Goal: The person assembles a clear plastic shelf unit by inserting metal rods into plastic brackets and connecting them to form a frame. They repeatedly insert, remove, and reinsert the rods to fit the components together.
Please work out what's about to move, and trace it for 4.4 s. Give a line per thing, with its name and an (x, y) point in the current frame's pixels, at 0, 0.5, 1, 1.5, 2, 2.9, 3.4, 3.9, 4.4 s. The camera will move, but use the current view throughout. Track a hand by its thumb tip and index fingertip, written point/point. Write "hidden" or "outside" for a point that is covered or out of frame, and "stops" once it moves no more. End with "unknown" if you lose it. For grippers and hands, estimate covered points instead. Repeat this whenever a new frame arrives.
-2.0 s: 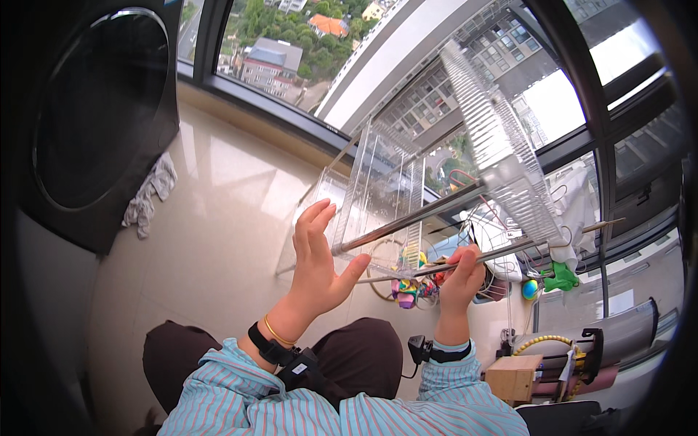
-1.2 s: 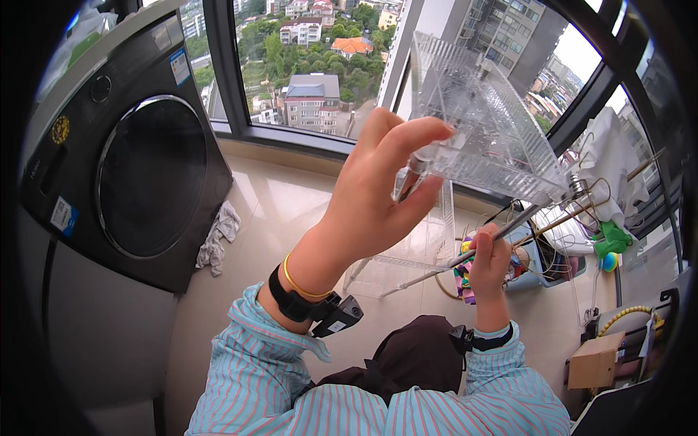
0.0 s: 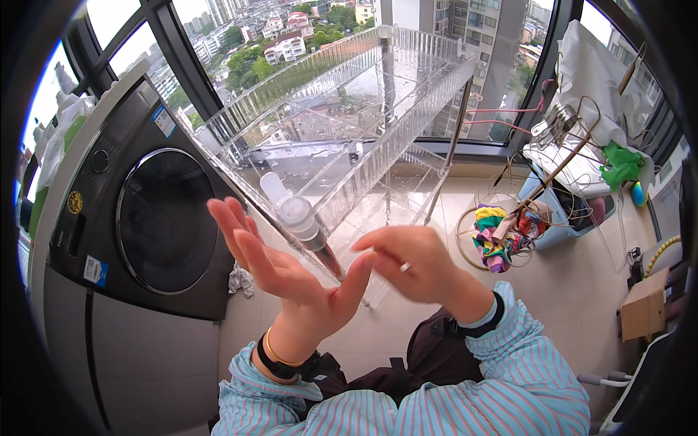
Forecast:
clear plastic shelf unit with metal rods: (354, 174) (340, 193) (332, 185) (323, 182) (309, 207) (329, 199) (333, 214) (340, 183) (330, 181)
left hand: (369, 255)/(262, 216) (321, 261)/(319, 261) (248, 213)/(253, 200) (238, 203)/(251, 215) (282, 236)/(242, 226) (347, 284)/(360, 276) (239, 218)/(248, 210) (315, 234)/(320, 226) (218, 209)/(238, 224)
right hand: (380, 252)/(377, 240) (441, 130)/(436, 111) (444, 118)/(432, 148) (448, 131)/(443, 161) (444, 181)/(423, 153) (426, 130)/(408, 174) (378, 203)/(355, 213) (426, 101)/(402, 105) (434, 127)/(423, 160)

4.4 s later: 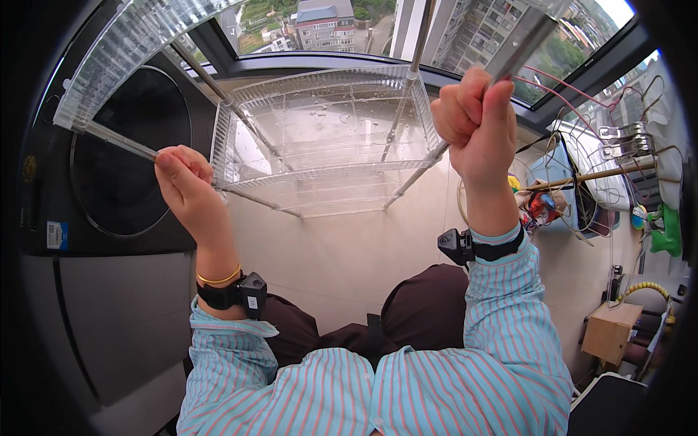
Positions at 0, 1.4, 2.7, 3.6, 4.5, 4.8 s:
clear plastic shelf unit with metal rods: (325, 122) (295, 49) (289, 63) (307, 75) (313, 128) (315, 125)
left hand: (160, 155)/(191, 169) (386, 146)/outside (294, 176)/(217, 171) (186, 174)/(111, 53) unknown
right hand: (511, 82)/(475, 118) (356, 171)/(310, 164) outside (637, 45)/outside (599, 4)/(503, 3) (596, 10)/(511, 21)

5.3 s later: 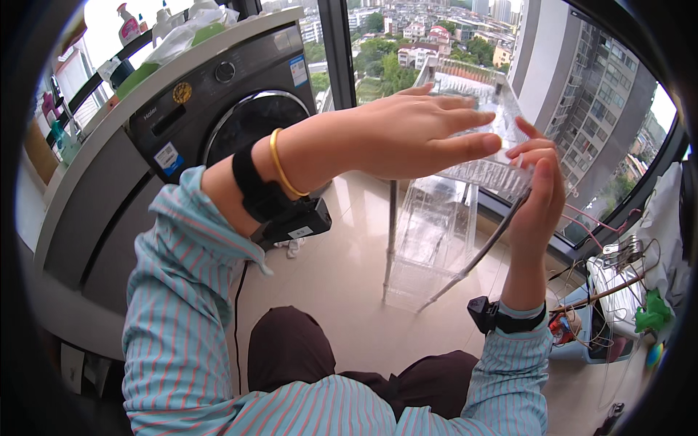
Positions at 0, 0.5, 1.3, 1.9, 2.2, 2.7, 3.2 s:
clear plastic shelf unit with metal rods: (442, 196) (448, 189) (452, 219) (479, 222) (469, 222) (472, 184) (472, 184)
left hand: (500, 145)/(491, 122) (365, 159)/(393, 161) (383, 231)/(391, 235) (373, 226)/(381, 228) (374, 231)/(381, 232) (373, 224)/(379, 232) (412, 140)/(402, 208)
right hand: (549, 159)/(518, 170) (512, 197)/(551, 159) (508, 256)/(513, 242) (533, 258)/(533, 247) (516, 261)/(516, 247) (517, 315)/(515, 315) (582, 225)/(553, 262)

